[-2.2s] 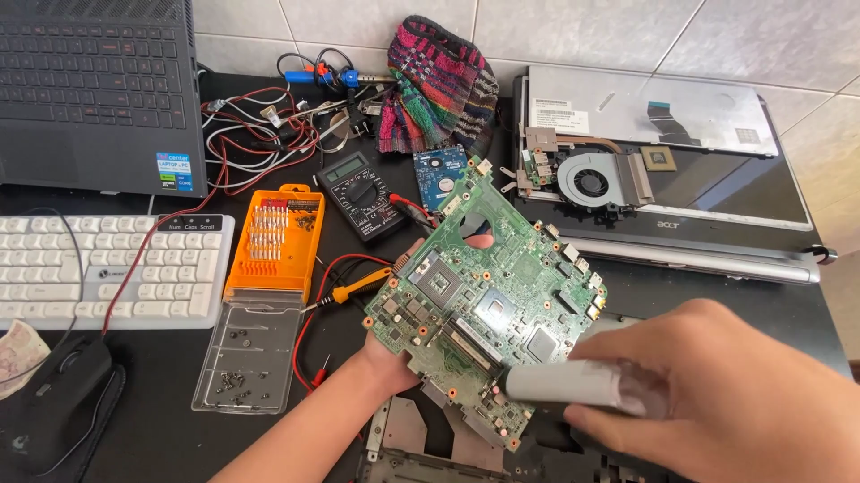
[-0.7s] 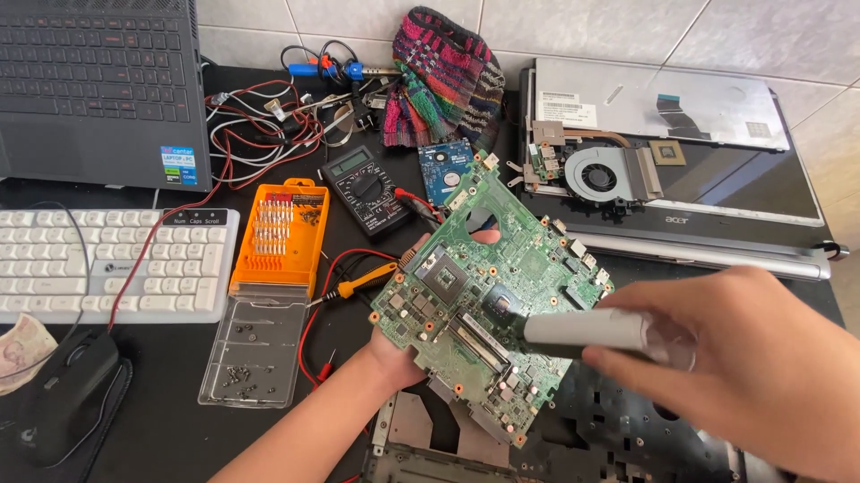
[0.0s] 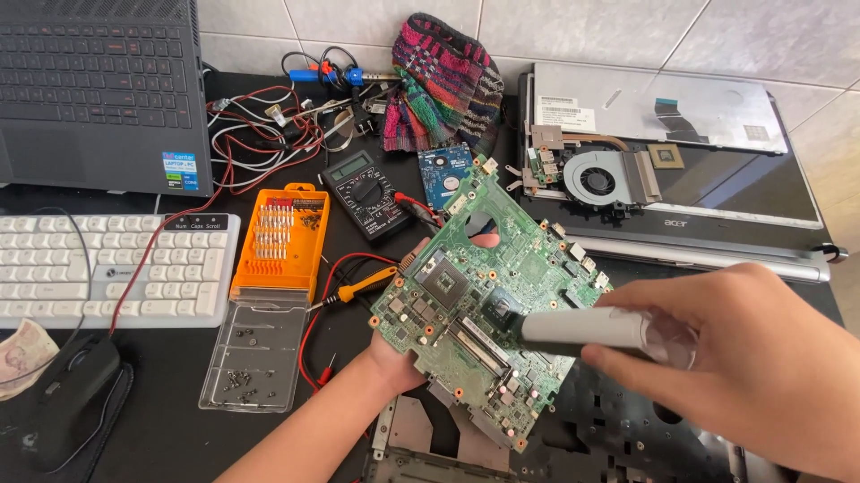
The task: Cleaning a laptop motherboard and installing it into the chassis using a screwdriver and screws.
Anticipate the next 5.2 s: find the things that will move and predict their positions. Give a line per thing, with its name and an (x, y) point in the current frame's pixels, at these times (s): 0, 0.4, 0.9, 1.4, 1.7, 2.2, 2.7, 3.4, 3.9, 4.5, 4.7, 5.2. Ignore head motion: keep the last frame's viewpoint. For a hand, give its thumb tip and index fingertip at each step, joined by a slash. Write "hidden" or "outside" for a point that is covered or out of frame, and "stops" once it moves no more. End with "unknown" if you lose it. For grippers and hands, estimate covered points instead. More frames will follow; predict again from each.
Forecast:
white cleaning brush: (605, 333) (602, 334) (602, 345) (630, 315) (642, 296) (627, 301) (618, 296) (650, 258) (634, 292) (616, 292) (606, 312) (599, 338)
left hand: (429, 243)/(488, 236) (430, 242)/(493, 237) (429, 244)/(487, 233) (434, 243)/(493, 236) (434, 242)/(493, 238) (434, 239)/(492, 238) (433, 236)/(488, 235) (396, 220)/(426, 217) (404, 225)/(434, 221) (406, 228)/(435, 225) (417, 221)/(453, 216) (427, 243)/(480, 234)
right hand: (598, 348)/(603, 324) (596, 357)/(599, 332) (605, 348)/(601, 332) (630, 332)/(624, 315) (636, 310)/(655, 295) (628, 326)/(638, 314) (622, 310)/(641, 286) (650, 281)/(678, 259) (648, 291)/(680, 272) (614, 312)/(638, 283) (598, 337)/(621, 295) (601, 348)/(619, 314)

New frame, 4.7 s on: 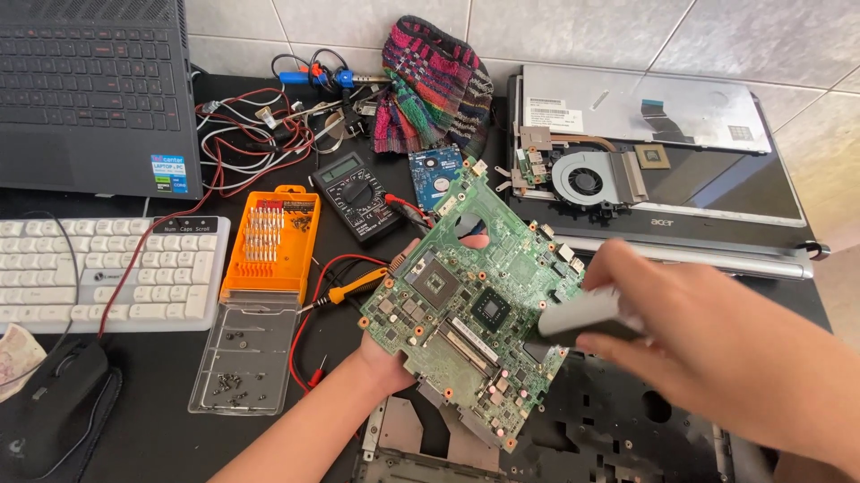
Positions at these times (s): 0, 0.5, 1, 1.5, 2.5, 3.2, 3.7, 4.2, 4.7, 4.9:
white cleaning brush: (595, 315) (588, 340) (583, 324) (589, 292) (598, 262) (557, 338) (558, 323) (558, 299) (572, 266) (544, 335)
left hand: (409, 225)/(445, 220) (417, 248)/(469, 238) (420, 247)/(479, 242) stops
right hand: (587, 340)/(609, 298) (591, 351)/(607, 316) (583, 330)/(597, 295) (576, 330)/(586, 292) (584, 303)/(599, 269) (557, 338)/(565, 310) (556, 333)/(568, 296) (548, 334)/(557, 300) (558, 308)/(572, 278) (561, 339)/(565, 306)

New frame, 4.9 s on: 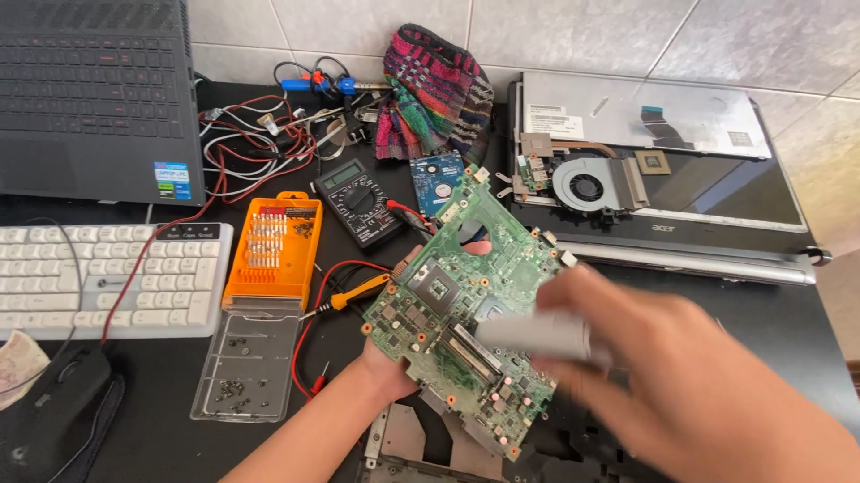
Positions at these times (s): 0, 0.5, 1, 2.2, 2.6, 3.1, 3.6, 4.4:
white cleaning brush: (543, 335) (551, 281) (529, 322) (516, 290) (514, 303) (509, 341) (738, 313) (808, 388)
right hand: (560, 340)/(564, 307) (542, 340)/(547, 297) (532, 333)/(540, 291) (514, 340)/(513, 296) (515, 347)/(510, 301) (552, 378)/(503, 334) (723, 348)/(725, 288) (756, 427)/(809, 386)

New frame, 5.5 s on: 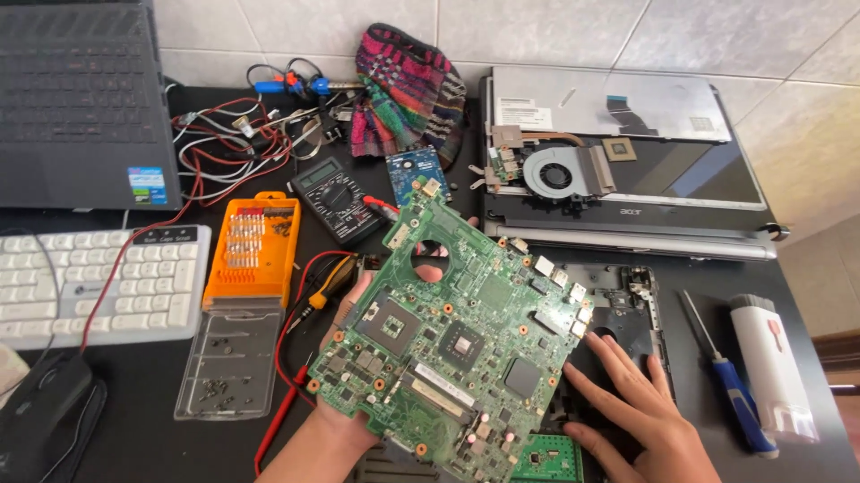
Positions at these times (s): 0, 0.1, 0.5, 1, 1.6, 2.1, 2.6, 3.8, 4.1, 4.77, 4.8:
green laptop motherboard: (454, 338) (451, 340) (461, 360) (519, 405) (614, 383) (607, 393) (607, 401) (577, 406) stops
black laptop chassis: (554, 405) (552, 407) (501, 392) stops
left hand: (377, 282)/(432, 275) (370, 289)/(425, 278) (380, 288)/(440, 294) (457, 316)/(526, 346) (471, 317)/(521, 333) (505, 412)/(493, 366) (507, 420)/(504, 388) (479, 416)/(481, 394) (480, 416)/(478, 393) (491, 426)/(490, 402) (492, 426)/(490, 403)
right hand: (572, 429)/(561, 367) (568, 430)/(560, 366) (609, 411)/(617, 340) (629, 408)/(634, 351) (722, 413)/(720, 395) (701, 427)/(725, 419) (706, 443)/(735, 433) (651, 435)/(680, 440) (648, 435)/(681, 434) (647, 429)/(676, 395) (654, 425)/(682, 394)

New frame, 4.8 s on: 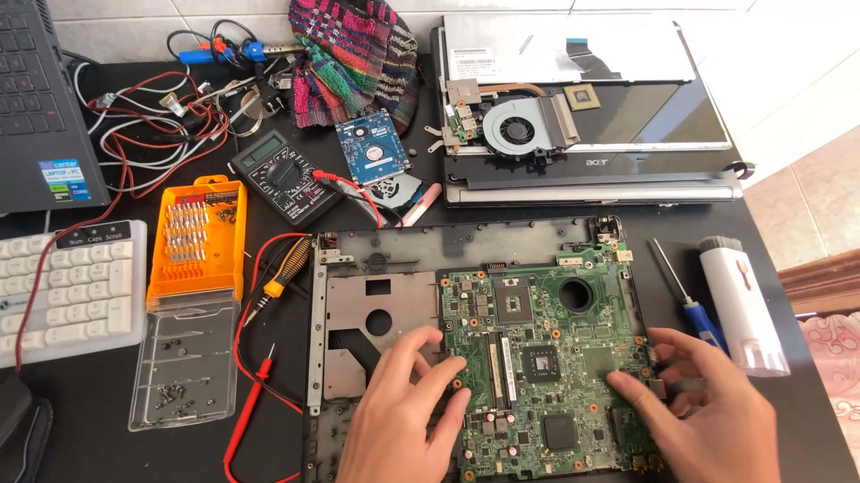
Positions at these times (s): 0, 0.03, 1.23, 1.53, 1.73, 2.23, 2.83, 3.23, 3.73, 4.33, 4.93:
blue-handled screwdriver: (697, 317) (697, 317) (731, 332) (568, 406) (549, 415) (297, 357) outside outside outside outside outside
left hand: (462, 391)/(460, 368) (462, 391)/(461, 369) (466, 401)/(460, 386) (536, 457)/(532, 396) (522, 463)/(531, 435) (265, 387)/(264, 362) outside outside/(24, 434) (2, 402)/(54, 425) (5, 403)/(66, 420) (21, 397)/(65, 412)
right hand: (619, 377)/(648, 342) (626, 373)/(653, 339) (702, 298)/(696, 300) (640, 360)/(628, 368) (598, 368)/(583, 376) (565, 349)/(569, 333) (580, 376)/(578, 357) (583, 366)/(580, 361) (564, 368)/(562, 360) (554, 369)/(549, 362) (554, 371)/(550, 361)

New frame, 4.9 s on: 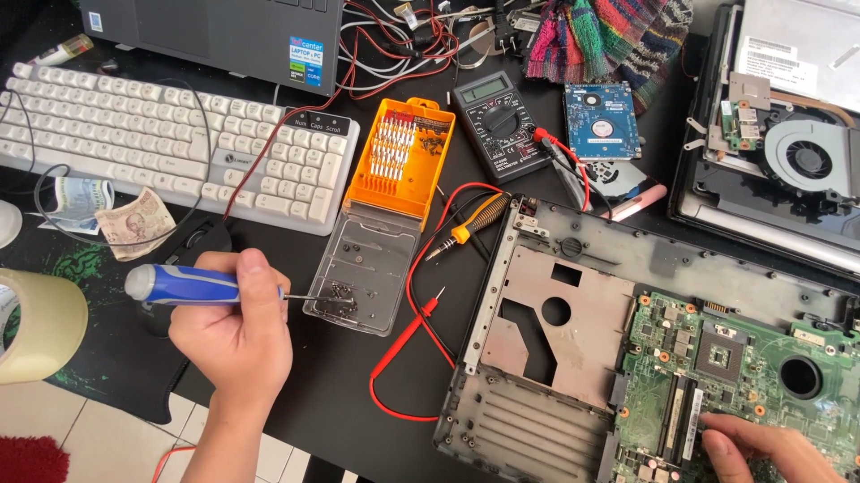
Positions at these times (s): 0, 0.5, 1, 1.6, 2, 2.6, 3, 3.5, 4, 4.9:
blue-handled screwdriver: (226, 287) (249, 288) (488, 344) (439, 340) (430, 337) (432, 333) (433, 331) (434, 333) (424, 328) (571, 390)
left hand: (254, 257)/(273, 283) (287, 258)/(306, 283) (536, 321)/(530, 330) (475, 319)/(473, 327) (471, 320)/(467, 341) (473, 319)/(466, 343) (472, 315)/(466, 341) (476, 317)/(467, 342) (463, 315)/(461, 338) (613, 366)/(603, 420)
right hand: (708, 435)/(699, 420) (703, 436)/(691, 417) (701, 425)/(695, 418) (582, 415)/(575, 390) (560, 406)/(556, 381) (554, 378)/(549, 370) (558, 375)/(578, 403) (589, 390)/(568, 394) (580, 394)/(572, 398) (710, 479)/(718, 458)

